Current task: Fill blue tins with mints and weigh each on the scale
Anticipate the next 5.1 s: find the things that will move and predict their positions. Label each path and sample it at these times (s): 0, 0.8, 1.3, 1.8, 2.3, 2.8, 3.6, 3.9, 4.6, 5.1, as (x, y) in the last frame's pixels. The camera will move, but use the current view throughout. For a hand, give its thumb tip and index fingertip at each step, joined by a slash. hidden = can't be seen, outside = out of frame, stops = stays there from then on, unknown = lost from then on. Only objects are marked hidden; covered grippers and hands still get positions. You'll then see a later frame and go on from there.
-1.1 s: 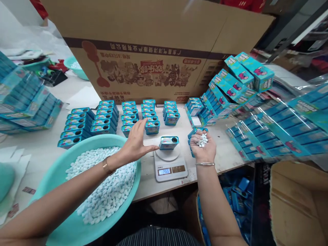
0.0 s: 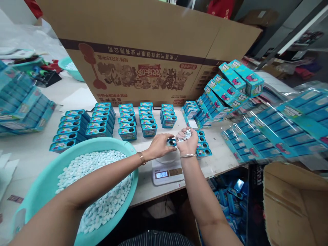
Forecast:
blue mint tin: (171, 143) (167, 146) (170, 144) (192, 128) stops
blue mint tin: (169, 114) (169, 114) (169, 114) (169, 114) (171, 114) (174, 119) (171, 148) (171, 148) (172, 144) (173, 143)
blue mint tin: (169, 121) (169, 121) (169, 121) (169, 121) (172, 121) (175, 125) (157, 154) (106, 158) stops
handful of white mints: (185, 135) (212, 147) (208, 141) (227, 153) (220, 152) (218, 155) (216, 157) (206, 149) (189, 134) (186, 136)
left hand: (176, 149)/(175, 136) (161, 151)/(158, 131) (171, 145)/(171, 139) (187, 131)/(191, 123) (169, 125)/(169, 110) (172, 128)/(172, 119) (157, 161)/(162, 144) (111, 160)/(110, 151) (175, 150)/(173, 133) (176, 147)/(179, 139)
right hand: (188, 127)/(189, 130) (214, 138)/(217, 142) (211, 133)/(214, 137) (230, 146)/(234, 149) (222, 145)/(225, 148) (221, 148)/(224, 151) (218, 149)/(221, 152) (208, 141)/(211, 144) (191, 126)/(192, 129) (190, 126)/(188, 130)

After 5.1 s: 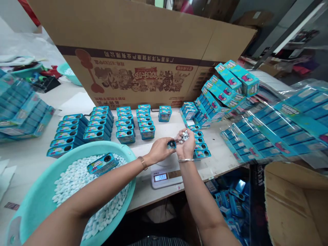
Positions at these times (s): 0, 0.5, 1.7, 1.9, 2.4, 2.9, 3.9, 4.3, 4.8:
blue mint tin: (171, 145) (168, 147) (178, 120) (186, 125) stops
blue mint tin: (102, 165) (102, 165) (102, 165) (102, 165) (103, 167) (149, 141) (167, 146) (171, 145) (171, 143)
handful of white mints: (183, 137) (202, 138) (223, 153) (225, 154) (215, 156) (203, 156) (194, 138) (188, 136) (182, 137)
left hand: (174, 149)/(177, 141) (170, 155)/(165, 133) (177, 125)/(177, 120) (181, 128)/(184, 121) (118, 156)/(113, 134) (150, 145)/(149, 135) (165, 149)/(158, 124) (176, 152)/(176, 136) (176, 148)/(177, 140)
right hand: (187, 128)/(185, 132) (202, 131)/(205, 135) (223, 145)/(227, 148) (225, 148)/(229, 150) (214, 150)/(218, 151) (205, 148)/(207, 149) (195, 128)/(197, 132) (191, 125)/(190, 130) (187, 127)/(186, 130)

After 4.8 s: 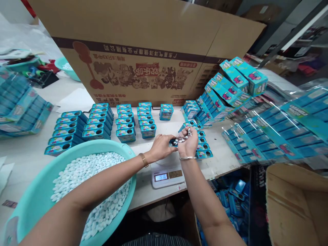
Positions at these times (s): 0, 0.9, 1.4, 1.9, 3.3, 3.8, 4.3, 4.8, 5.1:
blue mint tin: (172, 143) (167, 149) (168, 147) (170, 146) (171, 147) (168, 151) stops
handful of white mints: (184, 137) (214, 149) (197, 141) (185, 134) (186, 134) (187, 133) (190, 134) (185, 135) (184, 134)
left hand: (177, 149)/(178, 140) (152, 147)/(151, 135) (163, 142)/(165, 139) (168, 141)/(172, 142) (170, 145)/(168, 147) (165, 139)/(165, 141) (161, 140)/(161, 141) stops
right hand: (189, 127)/(189, 130) (215, 142)/(219, 146) (198, 133)/(200, 138) (187, 126)/(187, 131) (188, 126)/(187, 131) (188, 127)/(188, 131) (189, 127)/(190, 131) (185, 128)/(184, 133) (184, 128)/(183, 133)

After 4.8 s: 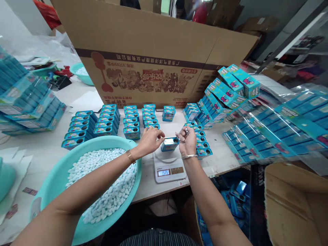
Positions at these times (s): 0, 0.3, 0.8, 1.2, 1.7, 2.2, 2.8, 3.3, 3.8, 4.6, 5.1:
blue mint tin: (170, 144) (170, 144) (170, 144) (170, 144) (170, 144) (170, 144) (181, 130) (182, 124) stops
blue mint tin: (169, 107) (169, 107) (169, 107) (169, 107) (169, 107) (169, 107) (169, 107) (169, 107) (176, 107) (170, 146) (170, 146)
blue mint tin: (169, 115) (169, 115) (169, 115) (169, 115) (169, 115) (169, 115) (169, 115) (169, 115) (176, 113) (143, 150) (111, 169)
handful of white mints: (187, 132) (186, 131) (186, 132) (189, 133) (206, 134) (219, 149) (218, 151) (219, 151) (218, 151) (214, 153) (200, 140)
left hand: (164, 138)/(164, 139) (164, 139)/(164, 139) (172, 138)/(174, 137) (180, 139)/(182, 140) (171, 133)/(172, 134) (167, 133)/(165, 128) (179, 134)/(178, 130) (179, 118)/(178, 108) (171, 118)/(174, 108) (143, 157)/(147, 140) (114, 172)/(114, 153)
right hand: (186, 126)/(185, 131) (185, 126)/(184, 131) (187, 125)/(186, 130) (189, 126)/(189, 131) (206, 128)/(207, 133) (222, 141)/(222, 147) (219, 144)/(220, 149) (220, 144)/(221, 148) (218, 144)/(221, 148) (214, 147)/(215, 151) (199, 133)/(200, 136)

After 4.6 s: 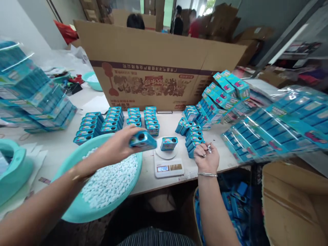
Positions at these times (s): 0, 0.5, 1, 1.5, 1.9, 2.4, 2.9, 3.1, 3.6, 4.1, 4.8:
blue mint tin: (169, 143) (169, 143) (170, 142) (172, 142) (164, 137) (166, 143) (169, 136) (170, 140) (168, 142) (168, 142) (170, 141)
blue mint tin: (143, 141) (115, 162) (110, 157) stops
handful of white mints: (208, 149) (195, 138) (188, 135) (190, 135) (177, 145) (166, 148) (180, 146) (189, 148) (195, 150) stops
left hand: (143, 149)/(146, 135) (117, 165)/(118, 149) (170, 147)/(169, 130) (170, 147)/(171, 140) (158, 141)/(164, 132) (160, 144)/(164, 144) (166, 140)/(169, 134) (168, 143)/(168, 136) (166, 144)/(162, 123) (157, 144)/(154, 125) (170, 147)/(170, 131)
right hand: (208, 143)/(209, 148) (195, 131)/(195, 134) (189, 127)/(188, 130) (191, 128)/(191, 132) (179, 139)/(179, 138) (167, 139)/(167, 138) (182, 140)/(183, 138) (192, 142)/(192, 141) (199, 146)/(198, 143) (200, 146)/(199, 143) (198, 143)/(197, 142)

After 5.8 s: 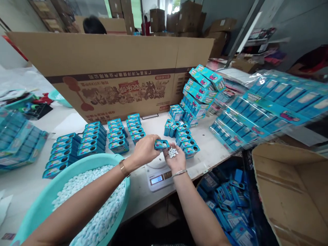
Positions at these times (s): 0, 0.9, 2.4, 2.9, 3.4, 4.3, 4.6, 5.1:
blue mint tin: (161, 145) (161, 146) (158, 148) (158, 148) (157, 147) (154, 149) (154, 149) (159, 145)
handful of white mints: (173, 152) (197, 161) hidden hidden hidden (188, 150) (182, 143) (168, 138)
left hand: (157, 149)/(160, 143) (160, 150)/(159, 140) (141, 164)/(142, 163) unknown
right hand: (173, 146)/(174, 144) (196, 155)/(199, 156) (156, 161)/(155, 160) (156, 158)/(157, 157) (163, 145)/(163, 143) (186, 140)/(188, 141) (181, 134)/(182, 135) (169, 125)/(169, 127)

